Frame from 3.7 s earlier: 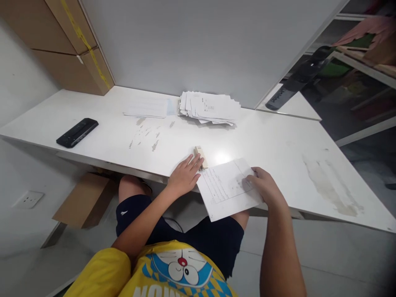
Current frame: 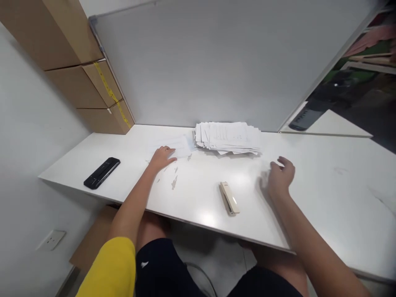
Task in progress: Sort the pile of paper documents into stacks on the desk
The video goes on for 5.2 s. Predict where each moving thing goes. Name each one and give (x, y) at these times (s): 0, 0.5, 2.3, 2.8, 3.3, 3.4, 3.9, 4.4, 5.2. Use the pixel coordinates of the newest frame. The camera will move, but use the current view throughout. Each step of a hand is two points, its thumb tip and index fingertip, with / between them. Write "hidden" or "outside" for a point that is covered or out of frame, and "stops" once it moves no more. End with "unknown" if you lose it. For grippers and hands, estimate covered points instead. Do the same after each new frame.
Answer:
white paper sheet: (175, 148) (172, 150) (210, 207) (256, 223) (298, 238) (300, 240) (315, 241) (362, 237) (220, 214)
printed paper form: hidden hidden (172, 161) (172, 161) (169, 161) (170, 161) (165, 165) (182, 182) (193, 254)
left hand: (175, 156)/(174, 150) (171, 159)/(173, 160) (178, 201)/(184, 188) (180, 165)/(177, 158) (179, 161)/(173, 155) (179, 160)/(173, 153) (180, 161)/(178, 158) (166, 167)/(169, 166) (199, 233)/(209, 228)
right hand: (269, 165)/(276, 159) (278, 190)/(279, 182) (276, 208)/(263, 197) unknown

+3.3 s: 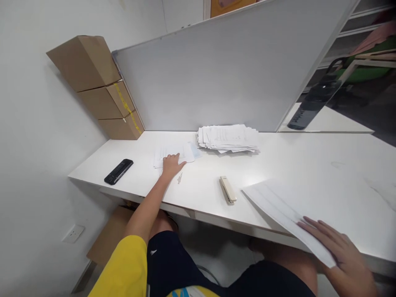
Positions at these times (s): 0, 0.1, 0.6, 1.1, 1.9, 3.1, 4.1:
white paper sheet: (288, 219) (290, 222) (299, 218) (302, 191) (215, 193) (223, 207) hidden
printed paper form: (174, 155) (174, 155) (171, 158) (179, 154) (187, 196) (200, 202) (199, 202)
left hand: (184, 161)/(179, 156) (184, 160)/(179, 155) (185, 161)/(184, 158) (172, 163)/(175, 163) (201, 218)/(209, 213) (181, 195)/(173, 178) (175, 198)/(171, 191)
right hand: (308, 245)/(294, 226) (308, 249)/(295, 228) (269, 230)/(274, 213) (300, 244)/(289, 219) (226, 230)/(218, 220) (231, 209)/(227, 204) (227, 207)/(222, 204)

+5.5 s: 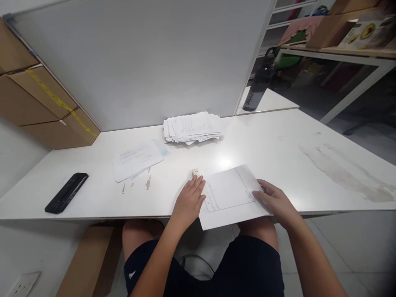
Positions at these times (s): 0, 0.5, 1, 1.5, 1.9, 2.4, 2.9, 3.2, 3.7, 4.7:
printed paper form: (231, 196) (231, 196) (209, 156) (192, 126) stops
paper sheets with lines of text: (137, 160) (137, 160) (137, 160) (145, 159) (173, 153) (194, 155) (187, 146) (191, 154) (185, 148) hidden
left hand: (204, 196)/(207, 182) (206, 198)/(208, 181) (152, 165)/(144, 158) (145, 162)/(144, 159) (167, 164)/(166, 155) (181, 160)/(181, 151) (164, 152)/(163, 151) (166, 155)/(164, 148) (163, 157)/(161, 149) (181, 169)/(184, 163)

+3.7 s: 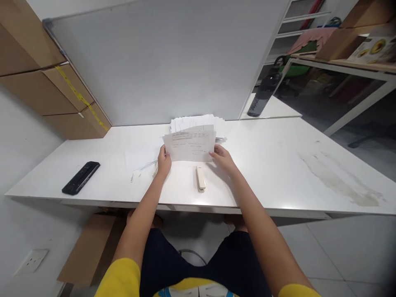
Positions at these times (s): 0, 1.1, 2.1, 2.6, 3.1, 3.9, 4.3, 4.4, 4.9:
paper sheets with lines of text: (191, 144) hidden (230, 215) (232, 211) (230, 203) hidden hidden hidden (201, 127)
left hand: (169, 151)/(168, 144) (185, 164)/(189, 158) (206, 192)/(207, 169) (205, 192)/(207, 169) (206, 190)/(213, 178) (208, 195)/(205, 169) (208, 196)/(206, 170) (207, 195)/(206, 169) (181, 175)/(177, 155)

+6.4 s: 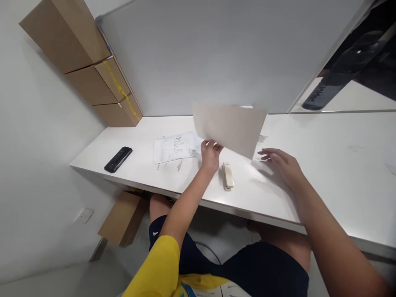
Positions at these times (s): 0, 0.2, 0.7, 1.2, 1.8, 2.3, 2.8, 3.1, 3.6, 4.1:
blank white paper sheet: (233, 133) (255, 128) (255, 139) (248, 145) (246, 147) (247, 146) (258, 137) (254, 138) (252, 140) (252, 140)
right hand: (267, 153)/(260, 153) (263, 152)/(252, 151) (259, 155)/(262, 153) (255, 158)/(258, 157) (255, 160)/(257, 159) (256, 160)/(258, 157) (263, 157)/(267, 152) stops

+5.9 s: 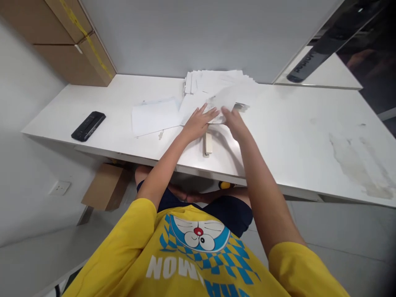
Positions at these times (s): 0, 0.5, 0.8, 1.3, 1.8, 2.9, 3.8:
blank white paper sheet: (195, 106) (200, 84) (207, 84) hidden hidden hidden hidden
paper form with bold heading: (229, 101) (210, 105) (209, 108) (212, 114) (211, 113) (217, 100) (216, 103)
left hand: (213, 125)/(222, 115) (186, 106)/(183, 102) (186, 108)/(184, 104) (190, 112)/(184, 95) (190, 110)/(189, 111) (194, 110)/(192, 115) (193, 112)/(189, 119)
right hand: (220, 109)/(217, 111) (223, 114)/(224, 112) (227, 114)/(228, 112) (236, 118)/(236, 118) (234, 117)/(232, 114) (234, 116)/(230, 116) unknown

